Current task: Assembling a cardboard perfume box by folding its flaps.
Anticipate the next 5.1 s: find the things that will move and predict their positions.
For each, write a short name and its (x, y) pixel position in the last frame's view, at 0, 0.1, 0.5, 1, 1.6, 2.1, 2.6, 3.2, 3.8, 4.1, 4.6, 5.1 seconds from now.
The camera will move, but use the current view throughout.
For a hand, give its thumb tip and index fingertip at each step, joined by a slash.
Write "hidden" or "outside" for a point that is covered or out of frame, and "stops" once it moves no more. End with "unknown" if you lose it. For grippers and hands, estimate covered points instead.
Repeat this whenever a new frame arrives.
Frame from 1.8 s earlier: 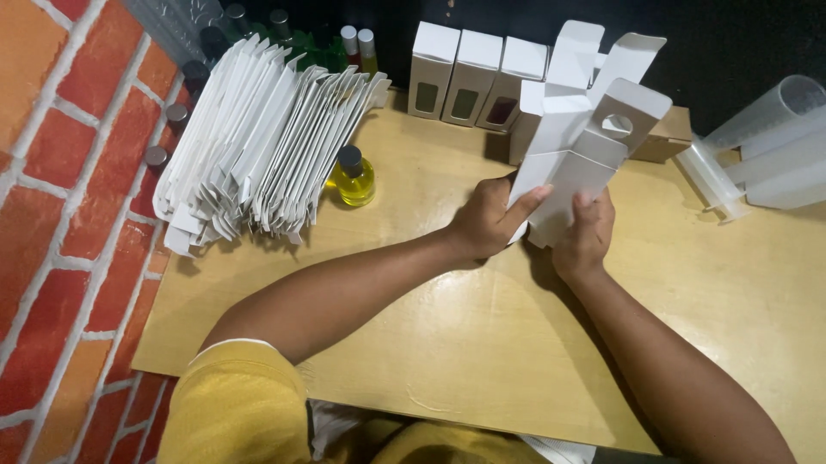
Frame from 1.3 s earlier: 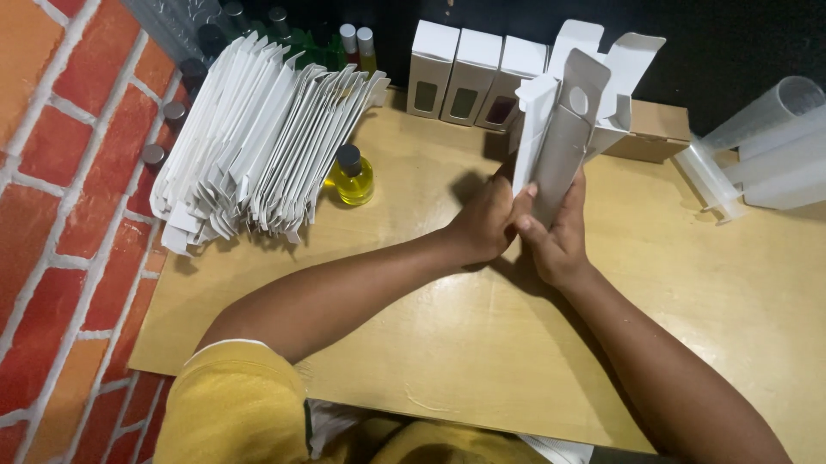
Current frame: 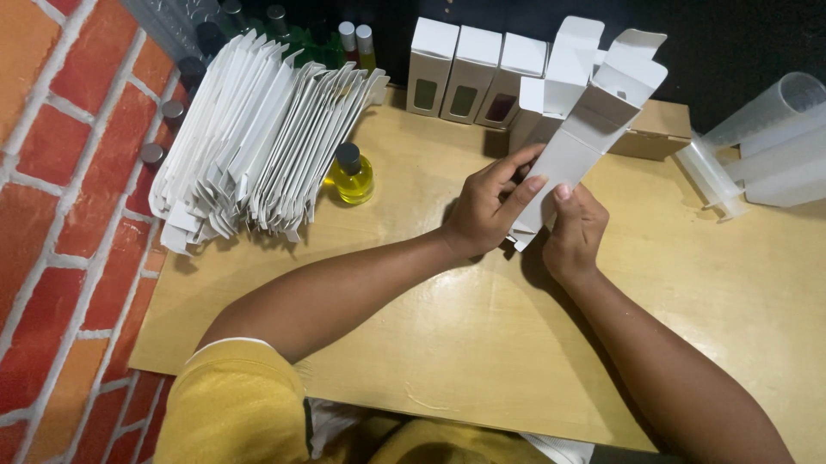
white cardboard perfume box: (568, 160) (568, 160) (568, 160) (559, 169) (565, 163) (565, 166) (560, 170) (556, 169) (550, 163) (541, 177) (530, 177) (541, 169)
left hand: (540, 184)/(545, 150) (540, 184)/(546, 150) (539, 183)/(546, 149) (547, 213)/(535, 142) (516, 175)/(514, 192) (519, 167)/(507, 202) (528, 167)/(521, 210) (509, 159)/(508, 137) (554, 222)/(527, 133) (540, 215)/(549, 127) (537, 176)/(548, 185) (515, 203)/(551, 161)
right hand: (563, 184)/(544, 202) (563, 182)/(545, 202) (562, 189)/(544, 205) (551, 205)/(548, 196) (601, 170)/(565, 161) (602, 188)/(581, 200) (596, 176)/(572, 163) (590, 191)/(575, 174) (543, 190)/(552, 165) (524, 211)/(534, 185) (535, 192)/(541, 186) (563, 176)/(552, 179)

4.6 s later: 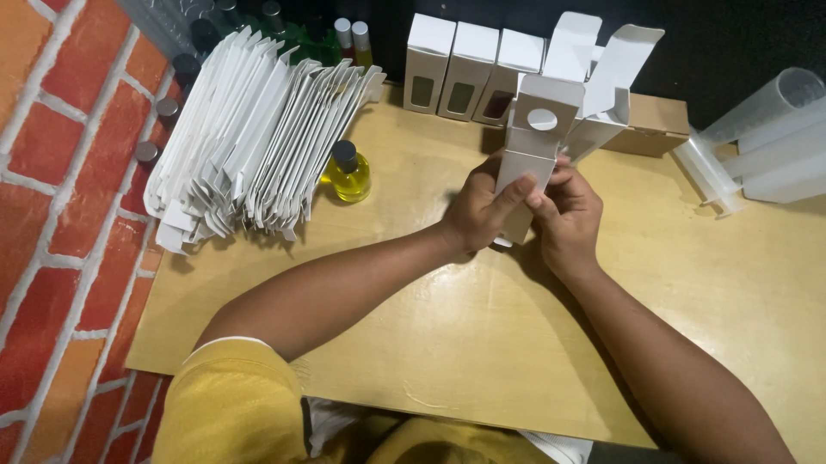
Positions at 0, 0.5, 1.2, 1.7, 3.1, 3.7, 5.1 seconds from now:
white cardboard perfume box: (528, 174) (539, 165) (531, 169) (548, 179) (538, 206) (533, 229) (541, 201)
left hand: (535, 172)/(546, 182) (512, 200)/(548, 157) (519, 177)/(549, 160) (498, 163)/(525, 176) (522, 209)/(547, 162) (515, 259)/(540, 217) (531, 231)/(531, 185)
right hand: (533, 189)/(539, 183) (561, 172)/(549, 175) (544, 190)/(534, 155) (546, 200)/(548, 201) (555, 219)/(556, 142) (552, 233)/(558, 163) (580, 221)/(584, 191)

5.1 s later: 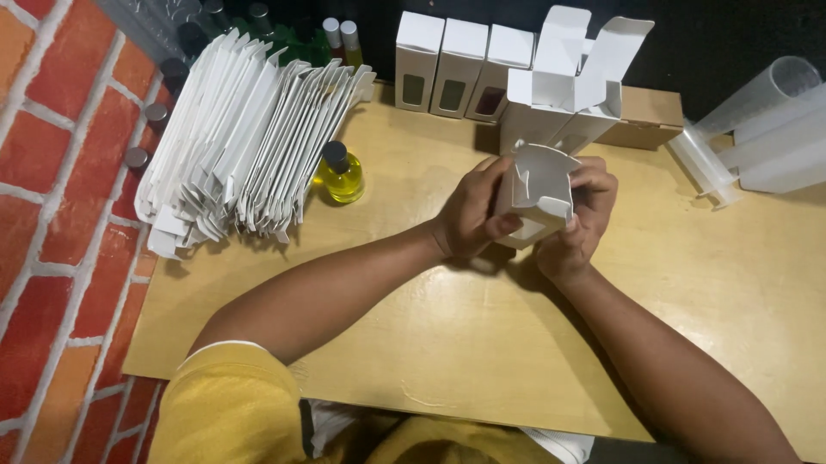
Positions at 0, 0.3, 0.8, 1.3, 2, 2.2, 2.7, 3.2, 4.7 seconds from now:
left hand: (524, 227)/(524, 180) (525, 219)/(533, 157) (532, 222)/(531, 132) (526, 216)/(537, 145) (529, 221)/(521, 168) (530, 228)/(527, 176) (530, 232)/(537, 177) (531, 233)/(538, 179) (531, 224)/(533, 197)
right hand: (573, 215)/(577, 185) (565, 203)/(580, 165) (532, 230)/(576, 185) (531, 218)/(573, 199) (529, 231)/(600, 197) (527, 236)/(617, 181) (541, 234)/(554, 201) (543, 233)/(554, 204) (539, 245)/(544, 224)

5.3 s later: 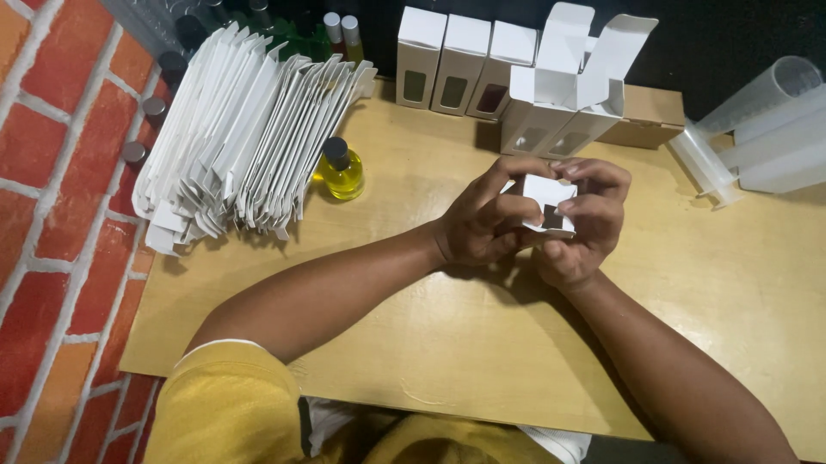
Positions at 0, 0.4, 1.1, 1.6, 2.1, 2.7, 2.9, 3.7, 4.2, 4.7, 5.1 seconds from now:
left hand: (541, 238)/(545, 216) (531, 233)/(539, 187) (530, 236)/(547, 183) (521, 254)/(550, 201) (522, 258)/(552, 204) (527, 250)/(550, 204) (527, 250)/(550, 207) (532, 252)/(535, 211) (531, 242)/(530, 183) (536, 237)/(526, 184) (540, 235)/(526, 198)
right hand: (544, 248)/(562, 207) (532, 238)/(556, 215) (571, 214)/(556, 188) (553, 253)/(536, 227) (555, 264)/(542, 226) (563, 261)/(546, 223) (560, 259)/(546, 221) (558, 271)/(553, 216) (566, 236)/(590, 203) (561, 238)/(546, 211) (565, 231)/(553, 207)

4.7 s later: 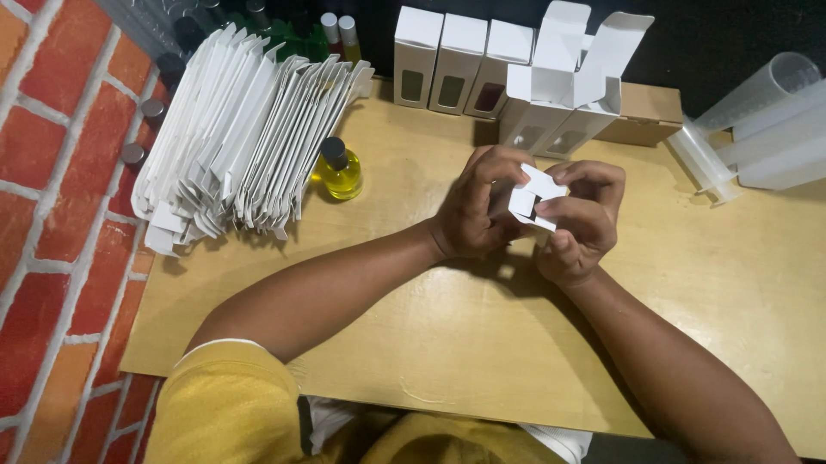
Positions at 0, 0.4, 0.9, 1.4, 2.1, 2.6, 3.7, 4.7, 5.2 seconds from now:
white cardboard perfume box: (532, 202) (530, 200) (530, 202) (531, 202) (529, 196) (531, 197) (530, 194) (526, 185) (522, 175)
left hand: (532, 236)/(522, 183) (536, 234)/(522, 196) (532, 234)/(515, 198) (538, 238)/(518, 198) (535, 231)/(524, 188) (532, 230)/(531, 197) (526, 223)/(522, 196) (521, 214)/(515, 188) (518, 201)/(515, 171)
right hand: (557, 236)/(543, 210) (560, 229)/(549, 205) (556, 235)/(541, 212) (557, 235)/(569, 202) (562, 217)/(545, 196) (556, 212)/(548, 195) (534, 219)/(544, 198) (525, 211)/(533, 188) (521, 205)/(532, 184)

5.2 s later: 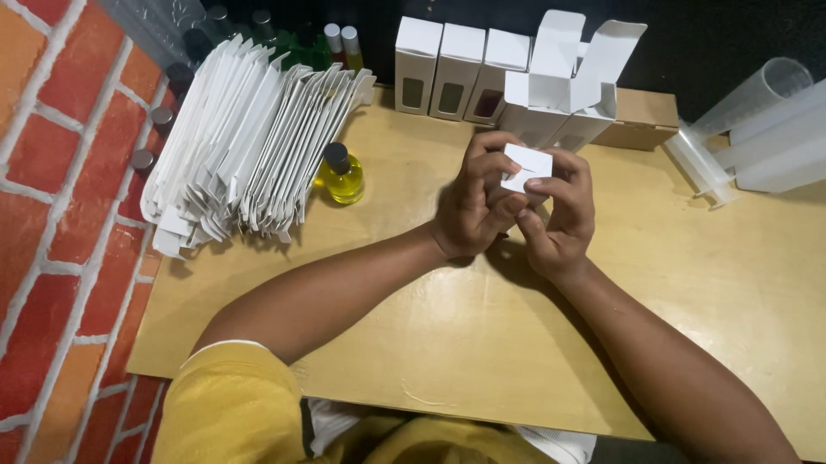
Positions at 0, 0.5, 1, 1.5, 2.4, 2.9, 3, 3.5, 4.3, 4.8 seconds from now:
white cardboard perfume box: (521, 177) (522, 180) (520, 178) (521, 177) (530, 220) (512, 228) (519, 232) (540, 231) (519, 170) (516, 186)
left hand: (518, 202)/(515, 173) (520, 207)/(515, 167) (511, 203)/(517, 149) (511, 202)/(513, 149) (509, 203)/(537, 121) (489, 166)/(515, 146) (496, 179)/(519, 161) (510, 250)/(536, 184) (525, 213)/(522, 211) (507, 175)/(513, 190)
right hand: (521, 207)/(531, 185) (517, 211)/(556, 157) (522, 207)/(529, 185) (522, 207)/(559, 151) (572, 189)/(558, 163) (531, 195)/(529, 173) (543, 189)/(527, 179) (508, 230)/(540, 158) (521, 203)/(575, 153) (508, 215)/(525, 183)

